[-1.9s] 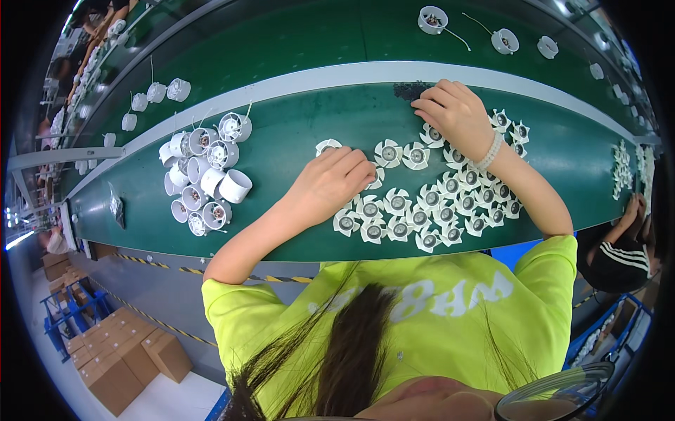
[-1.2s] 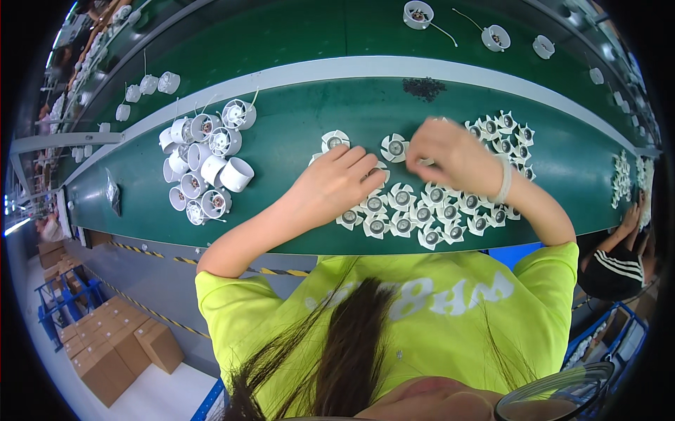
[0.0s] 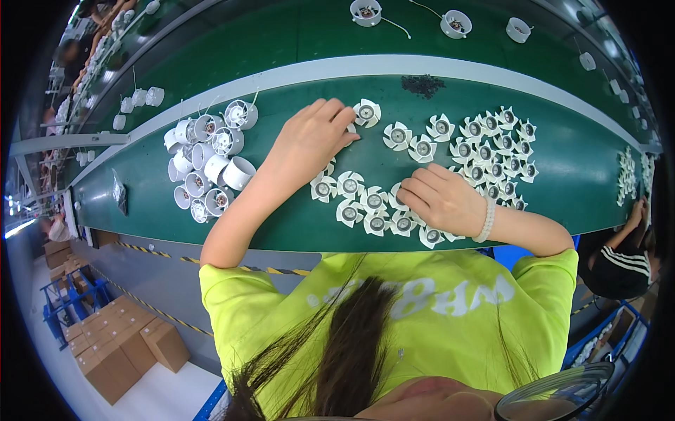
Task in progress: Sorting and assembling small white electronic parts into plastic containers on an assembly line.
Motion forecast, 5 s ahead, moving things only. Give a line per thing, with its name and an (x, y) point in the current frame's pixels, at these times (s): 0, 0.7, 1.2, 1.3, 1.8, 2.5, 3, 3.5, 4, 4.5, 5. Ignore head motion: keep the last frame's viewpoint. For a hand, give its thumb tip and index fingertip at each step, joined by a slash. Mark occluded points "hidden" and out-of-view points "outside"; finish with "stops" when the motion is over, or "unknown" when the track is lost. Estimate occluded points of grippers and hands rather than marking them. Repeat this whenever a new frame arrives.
white motor housing with wire: (366, 12) (366, 12) (366, 12) (366, 12) (366, 12) (366, 12) (366, 12) (240, 53) (334, 105) (321, 112) (188, 54)
white motor housing with wire: (518, 29) (518, 29) (518, 29) (518, 29) (518, 29) (518, 29) (518, 29) (518, 29) (518, 29) (518, 29) (352, 10)
white fan impeller: (399, 196) (395, 188) (392, 175) stops
white fan impeller: hidden hidden hidden hidden (314, 138) (319, 139) (315, 140) (320, 139) (322, 139) (320, 143) (325, 115)
left hand: (349, 130)/(349, 121) (403, 100)/(409, 96) (377, 103)/(377, 98) (353, 120)/(352, 114) (303, 147)/(303, 142) (308, 141)/(308, 134) (307, 141)/(306, 133) (311, 140)/(311, 136) (313, 151)/(315, 141) (311, 148)/(314, 140) (286, 77)/(298, 58)
right hand: (415, 198)/(404, 191) (406, 199)/(402, 193) (430, 98)/(431, 95) (430, 98)/(430, 95) (356, 128)/(354, 124) (354, 141)/(349, 139) (324, 94)/(324, 92) (248, 53)/(236, 43) (384, 117)/(380, 91) (389, 121)/(355, 98) (361, 19)/(339, 4)

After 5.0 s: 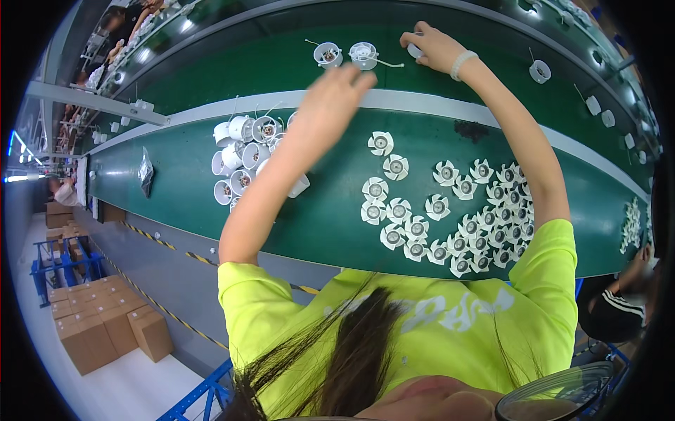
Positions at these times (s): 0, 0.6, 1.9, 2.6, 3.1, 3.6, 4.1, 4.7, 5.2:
white motor housing with wire: (328, 55) (314, 54) (306, 70) stops
white motor housing with wire: (416, 49) (400, 162) (370, 34) stops
white motor housing with wire: (540, 72) (540, 72) (461, 167) (439, 138) (356, 59) stops
white motor housing with wire: (299, 127) (299, 127) hidden (443, 208) (436, 178) (412, 70) stops
white motor housing with wire: (593, 105) (593, 105) (593, 105) (593, 105) (550, 83) (496, 169) (498, 151) (531, 85) (531, 85)
white motor housing with wire: (281, 150) (281, 150) (281, 150) (281, 150) (281, 150) (281, 150) (284, 148) (350, 126) (466, 189)
left hand: (348, 101)/(362, 84) (323, 68)/(322, 40) (327, 124)/(328, 84) (423, 221)/(441, 192) (404, 187)/(421, 159) (306, 105)/(297, 75) (284, 159)/(278, 131) (345, 149)/(352, 112) (454, 199)/(478, 183)
right hand: (415, 57)/(398, 39) (409, 180)/(402, 155) (457, 183)/(463, 159) (431, 152)/(415, 122) (545, 81)/(535, 61) (486, 181)/(485, 153) (491, 165)/(486, 131) (522, 83)/(521, 62) (474, 151)/(468, 135)

